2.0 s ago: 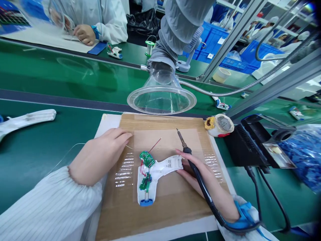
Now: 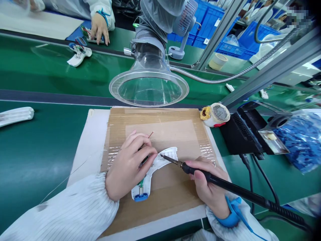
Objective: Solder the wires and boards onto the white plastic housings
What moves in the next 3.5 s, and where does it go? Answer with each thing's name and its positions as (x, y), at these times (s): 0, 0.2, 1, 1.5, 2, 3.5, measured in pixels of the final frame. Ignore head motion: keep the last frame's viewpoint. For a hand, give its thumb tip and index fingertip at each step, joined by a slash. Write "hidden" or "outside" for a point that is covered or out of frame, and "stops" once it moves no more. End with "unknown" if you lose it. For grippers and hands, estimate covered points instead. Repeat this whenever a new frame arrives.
black soldering iron: (208, 177) (207, 182) (184, 165) (209, 177) (210, 168) (208, 171)
thin silver solder wire: (86, 159) (75, 153) (60, 136) stops
white plastic housing with circuit boards: (152, 167) (150, 167) (154, 161) stops
left hand: (154, 152)/(156, 157) (139, 139)/(145, 140) (150, 156)/(154, 162) (150, 155)/(154, 161) (150, 155)/(153, 161) (150, 154)/(152, 161)
right hand: (193, 171)/(184, 166) (195, 174)/(184, 170) (173, 162)/(168, 149) (194, 171)/(187, 167) (200, 169)/(191, 159) (191, 164)/(184, 162)

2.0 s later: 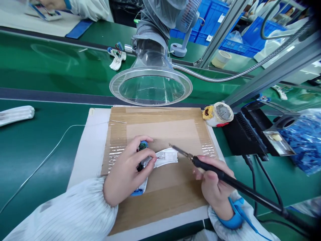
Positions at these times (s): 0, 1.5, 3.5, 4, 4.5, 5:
black soldering iron: (213, 170) (211, 173) hidden (194, 160) (189, 159) (216, 172)
thin silver solder wire: (65, 133) (65, 133) (65, 133) (65, 133) (40, 177) (79, 164)
white plastic housing with circuit boards: (155, 161) (155, 163) (53, 66) stops
white plastic housing with circuit boards: (8, 116) (8, 116) outside (145, 161) (146, 163) (149, 165)
left hand: (151, 156)/(154, 161) (151, 155)/(153, 162) (24, 118)/(46, 108) (121, 139)/(132, 137) (114, 133)/(121, 132) (144, 153)/(149, 158)
right hand: (203, 171)/(194, 160) (193, 165)/(186, 163) unknown

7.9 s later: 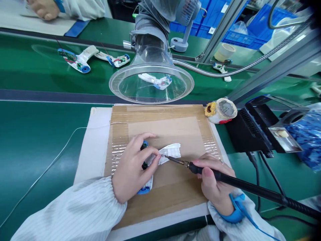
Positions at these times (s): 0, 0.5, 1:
black soldering iron: (215, 175) (212, 162) (190, 165)
right hand: (199, 166)/(191, 165) (198, 159)/(192, 149) (177, 160)/(173, 147)

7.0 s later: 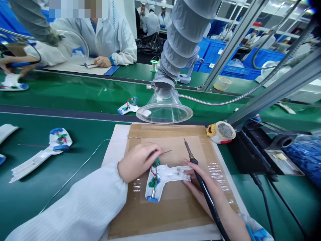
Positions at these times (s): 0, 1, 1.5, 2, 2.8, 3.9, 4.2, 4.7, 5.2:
black soldering iron: (200, 178) (221, 177) (218, 187) (213, 188) (214, 184) (196, 179) (207, 177) (215, 187) (220, 182)
thin silver solder wire: (93, 153) (110, 168) (118, 164) (117, 164) (116, 165) (103, 150) stops
left hand: (161, 152)/(160, 159) (159, 156)/(164, 154) (163, 162)/(167, 165) (165, 163)/(168, 165) (165, 160)/(168, 161) (167, 164)/(168, 170) stops
right hand: (187, 177)/(185, 161) (215, 174)/(208, 166) (206, 181)/(199, 178) (201, 179)/(193, 178) (199, 178)/(194, 174) (184, 172)/(179, 160) (194, 173)/(191, 162) (202, 180)/(195, 178) (211, 176)/(202, 171)

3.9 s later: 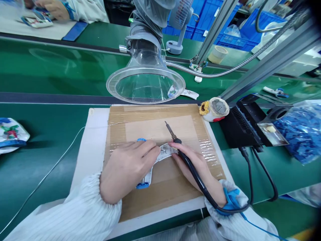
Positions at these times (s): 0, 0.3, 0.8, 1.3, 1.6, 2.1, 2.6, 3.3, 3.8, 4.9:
black soldering iron: (187, 161) (198, 159) (206, 167) (212, 163) (189, 158) (186, 159) (207, 166) (201, 157) (199, 155) (223, 157)
white plastic housing with circuit boards: (153, 158) (153, 158) (153, 157) (153, 157) (153, 158) (152, 159) (153, 159) (152, 158) (147, 166) (150, 187)
left hand: (154, 150)/(157, 156) (154, 149)/(156, 154) (155, 150)/(158, 154) (155, 150)/(158, 154) (155, 150)/(158, 154) (155, 151)/(156, 156) (155, 149)/(157, 156) (155, 150)/(157, 156) (142, 142)/(152, 136) (139, 140)/(155, 147)
right hand: (175, 155)/(168, 144) (184, 156)/(181, 145) (193, 162)/(186, 161) (203, 157)/(194, 153) (176, 154)/(173, 143) (174, 156)/(171, 143) (195, 162)/(187, 158) (187, 154)/(183, 145) (175, 167)/(185, 143) (195, 189)/(213, 151)

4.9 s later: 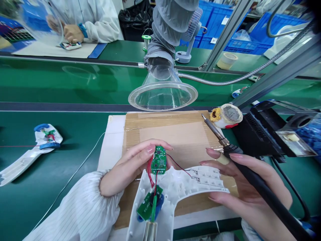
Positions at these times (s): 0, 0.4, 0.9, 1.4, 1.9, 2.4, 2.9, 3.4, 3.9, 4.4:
black soldering iron: (241, 165) (247, 170) (245, 171) (215, 170) (214, 171) (213, 171) (205, 156) (193, 154) (212, 163) (236, 151)
white plastic housing with circuit boards: (170, 189) (169, 193) (166, 181) (167, 163) (167, 163) (167, 163) (169, 166) (172, 172) (176, 162) (187, 183)
left hand: (158, 146)/(171, 152) (158, 148)/(174, 151) (154, 142)/(164, 135) (161, 152)/(160, 155) (159, 152)/(160, 154) (157, 152)/(159, 154) (161, 154)/(164, 155) (167, 168)/(172, 159) (167, 166)/(175, 153) (174, 169)/(188, 161)
right hand: (212, 196)/(230, 159) (214, 203)/(235, 165) (205, 188)/(226, 162) (190, 172)/(198, 154) (190, 172)/(198, 153) (190, 172)/(197, 155) (183, 163)/(188, 141) (177, 153)/(175, 135) (186, 157)/(196, 146) (202, 157)/(221, 132)

